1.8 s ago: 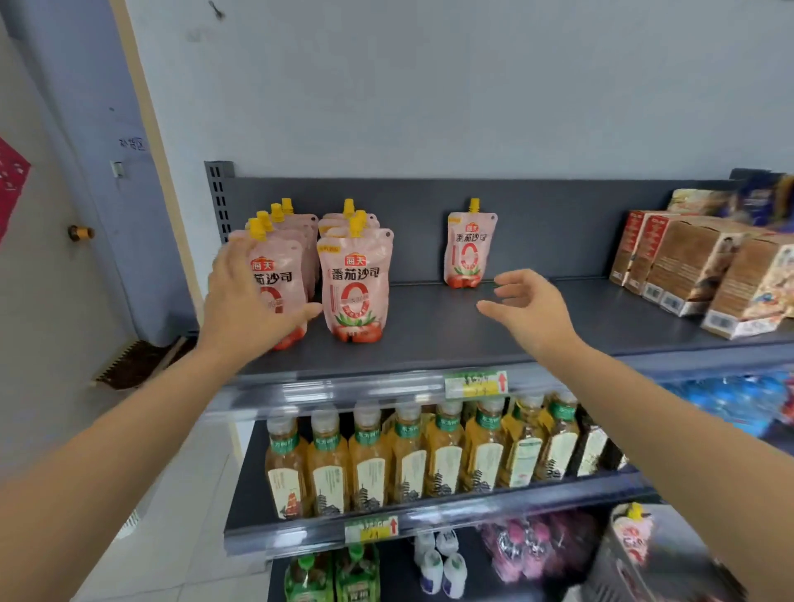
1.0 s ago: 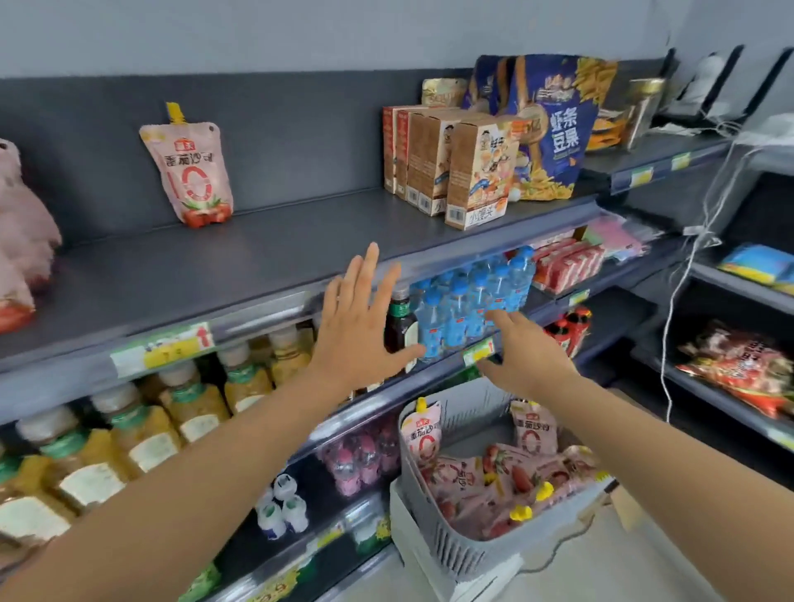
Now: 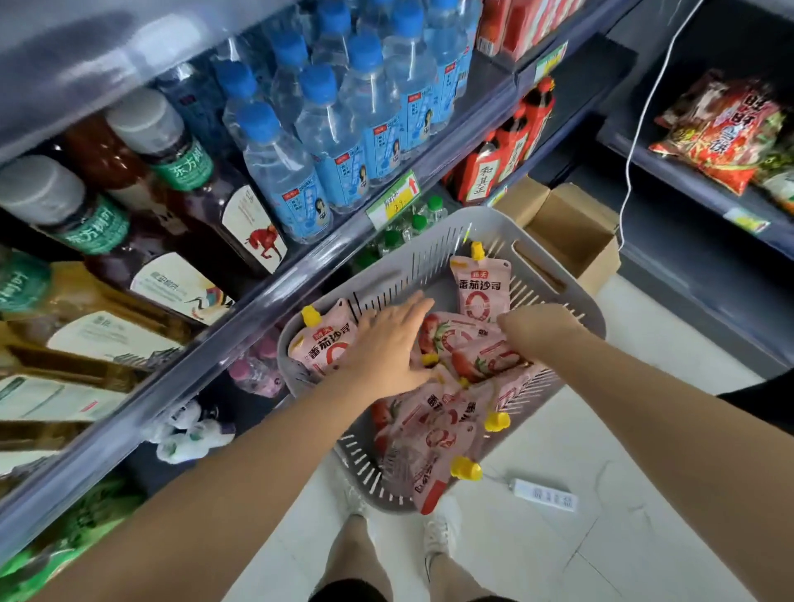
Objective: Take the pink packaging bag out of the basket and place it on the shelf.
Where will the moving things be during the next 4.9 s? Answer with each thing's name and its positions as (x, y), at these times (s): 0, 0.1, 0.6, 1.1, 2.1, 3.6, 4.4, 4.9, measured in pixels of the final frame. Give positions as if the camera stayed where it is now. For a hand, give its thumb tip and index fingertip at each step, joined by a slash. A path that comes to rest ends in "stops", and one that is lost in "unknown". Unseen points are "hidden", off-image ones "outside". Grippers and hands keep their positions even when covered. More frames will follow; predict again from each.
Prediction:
pink ketchup pouch: hidden hidden (431, 314) (380, 329) (411, 348) (408, 338) (358, 326) hidden
pink ketchup pouch: hidden hidden hidden (497, 368) (494, 373) (451, 336) (476, 260) hidden
left hand: (443, 372)/(432, 293) (457, 377)/(451, 296) (429, 349)/(423, 325) (396, 353)/(387, 324) (412, 369)/(411, 313) (434, 355)/(388, 310) (402, 329)/(289, 256) unknown
right hand: (517, 327)/(509, 327) (498, 323)/(490, 318) (482, 295)/(509, 292) (518, 333)/(504, 322) (527, 298)/(528, 326) (434, 369)/(458, 307) (422, 308)/(523, 176) unknown

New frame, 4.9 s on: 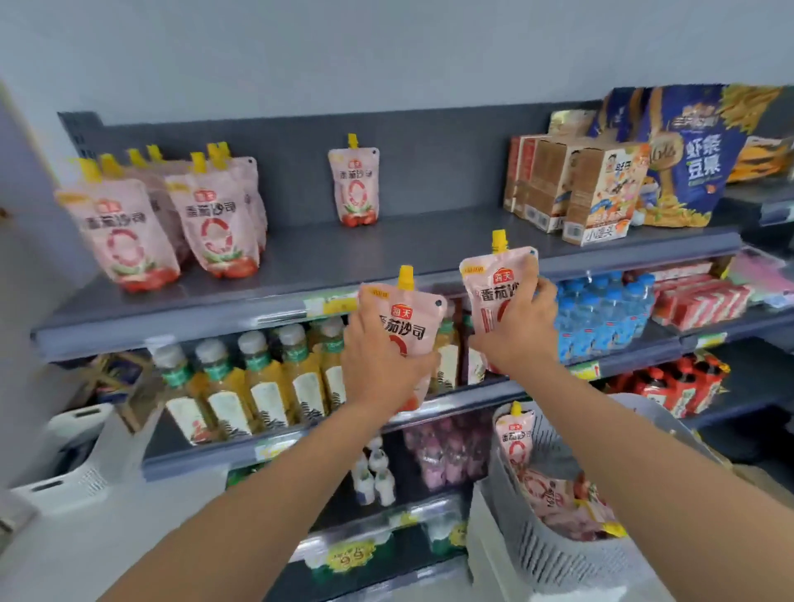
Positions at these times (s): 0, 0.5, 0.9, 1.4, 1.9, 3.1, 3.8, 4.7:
pink ketchup pouch: (403, 341) (101, 280) (90, 233) (91, 233) (86, 233) (77, 246) hidden hidden
pink ketchup pouch: (501, 304) (279, 239) (230, 203) (191, 226) (183, 225) (184, 235) hidden hidden
left hand: (442, 351)/(365, 284) (174, 281)/(40, 215) (148, 231)/(11, 186) (152, 237)/(22, 195) (160, 246)/(23, 194) (389, 334)/(371, 272) (593, 467)/(573, 417) (593, 478)/(565, 436)
right hand: (464, 338)/(532, 256) (261, 279)/(299, 178) (204, 234)/(250, 151) (178, 259)/(214, 177) (158, 261)/(204, 184) (439, 325)/(475, 266) (662, 477)/(685, 440) (599, 495)/(612, 462)

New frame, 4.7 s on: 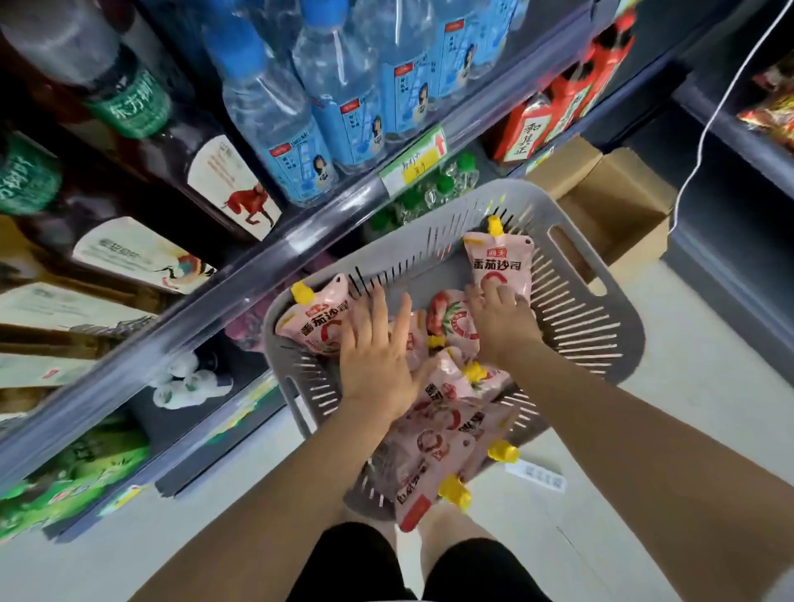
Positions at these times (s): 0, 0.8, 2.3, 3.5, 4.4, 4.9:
pink ketchup pouch: (455, 323) (469, 326) (408, 319) outside hidden hidden
pink ketchup pouch: (500, 268) (500, 268) (495, 270) (483, 267) hidden hidden
left hand: (439, 350)/(401, 289) (493, 362)/(509, 287) (435, 337)/(383, 298) (335, 383)/(215, 289) unknown
right hand: (454, 338)/(472, 279) (509, 327)/(529, 281) (476, 295)/(527, 268) (401, 329)/(546, 223) unknown

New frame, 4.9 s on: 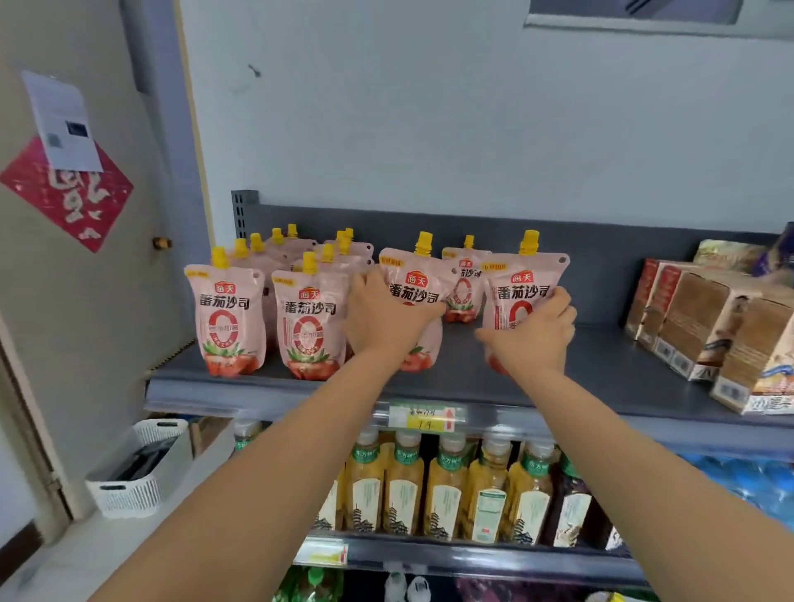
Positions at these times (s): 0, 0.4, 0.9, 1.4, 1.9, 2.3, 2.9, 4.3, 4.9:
pink ketchup pouch: (413, 307) (430, 284) (415, 273) (410, 273) (413, 253) (413, 253) (413, 253) (413, 253) hidden
pink ketchup pouch: (521, 308) (525, 306) (513, 295) (498, 302) (450, 290) (419, 290) (408, 286) (410, 297) hidden
left hand: (445, 299)/(385, 268) (450, 286)/(406, 264) (434, 274)/(393, 260) (426, 286)/(375, 268) (442, 333)/(419, 276) (421, 312)/(392, 268) (408, 306)/(376, 267) (541, 422)/(516, 352) outside
right hand: (478, 326)/(553, 288) (488, 331)/(550, 293) (484, 325)/(543, 282) (463, 325)/(527, 285) (419, 303)/(474, 279) (410, 305)/(433, 282) (401, 303)/(420, 275) (641, 455)/(705, 404) outside

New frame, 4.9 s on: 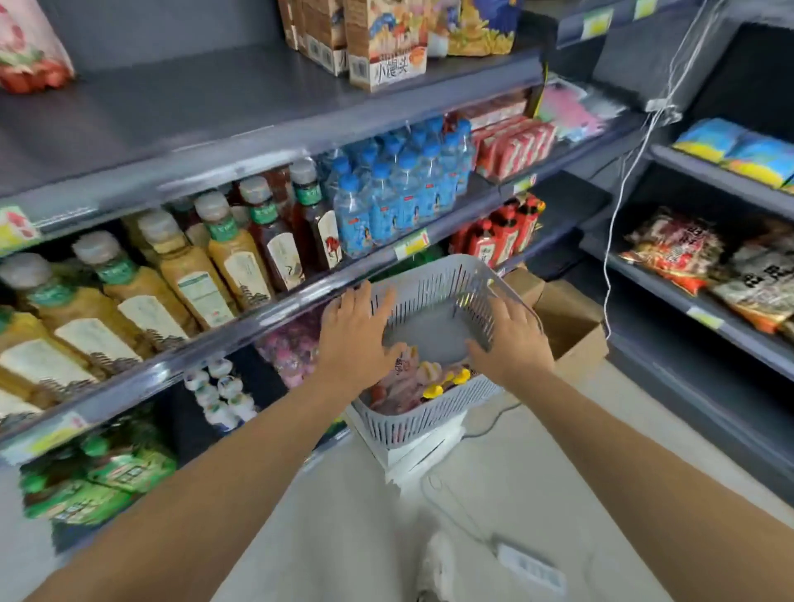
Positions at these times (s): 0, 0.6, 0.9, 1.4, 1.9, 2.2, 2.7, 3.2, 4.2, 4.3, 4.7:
pink ketchup pouch: (403, 391) (403, 391) (403, 386) (388, 375) (394, 381) (390, 385) (389, 389) (392, 396) (391, 393) (392, 393) (397, 333)
pink ketchup pouch: hidden (442, 382) (442, 382) (432, 384) (432, 380) (427, 385) (415, 383) (424, 368) (452, 363) (454, 359) (450, 310)
left hand: (408, 339)/(390, 282) (441, 396)/(425, 366) (432, 390)/(413, 378) (378, 352)/(388, 337) (395, 369)/(390, 326) (392, 376)/(385, 341) (406, 371)/(383, 351) (403, 351)/(368, 355) (416, 397)/(372, 349) (414, 397)/(374, 347) (423, 348)/(383, 294)
right hand: (470, 342)/(491, 293) (459, 333)/(466, 310) (444, 340)/(451, 317) (434, 394)/(428, 382) (440, 346)/(428, 347) (434, 389)/(426, 377) (436, 363)/(428, 355) (403, 373)/(422, 337) (439, 387)/(469, 356) (443, 380)/(468, 357) (428, 335)/(466, 308)

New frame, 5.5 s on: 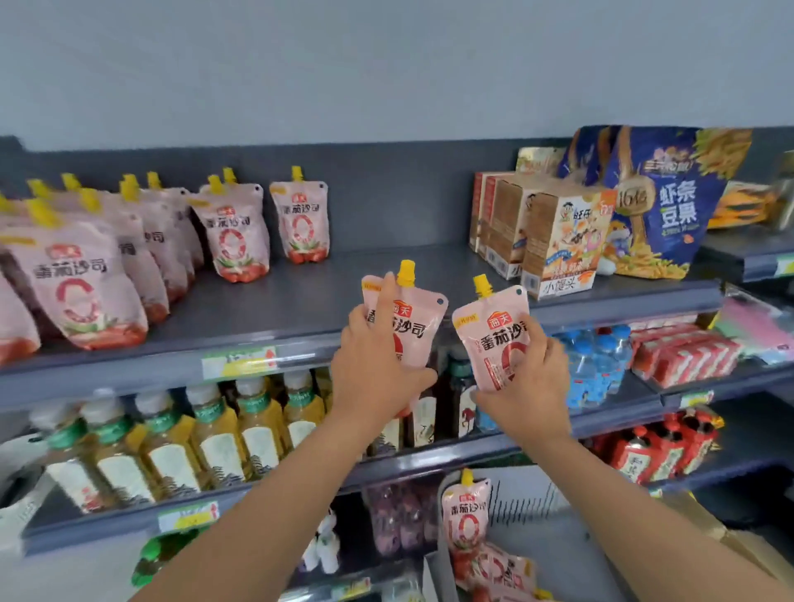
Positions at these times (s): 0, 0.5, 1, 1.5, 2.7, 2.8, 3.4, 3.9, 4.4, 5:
pink ketchup pouch: (403, 333) (283, 252) (252, 263) (255, 264) (253, 273) (251, 272) (252, 271) (250, 261) (250, 261) hidden
pink ketchup pouch: (498, 341) (392, 248) (357, 251) (341, 254) (306, 227) (307, 227) (301, 228) (299, 226) (299, 226) hidden
left hand: (434, 371)/(387, 271) (274, 258)/(199, 170) (261, 251)/(195, 191) (265, 256)/(191, 193) (254, 262)/(189, 202) (253, 263)/(190, 205) (254, 274)/(191, 217) (339, 264)/(287, 197) (549, 440)/(536, 372) outside/(540, 545)
right hand: (473, 393)/(523, 315) (344, 283)/(421, 226) (319, 283)/(380, 221) (286, 277)/(359, 224) (279, 239)/(328, 200) (278, 238)/(330, 202) (270, 241)/(330, 196) (390, 246)/(413, 206) (612, 430)/(634, 404) (608, 564)/(615, 542)

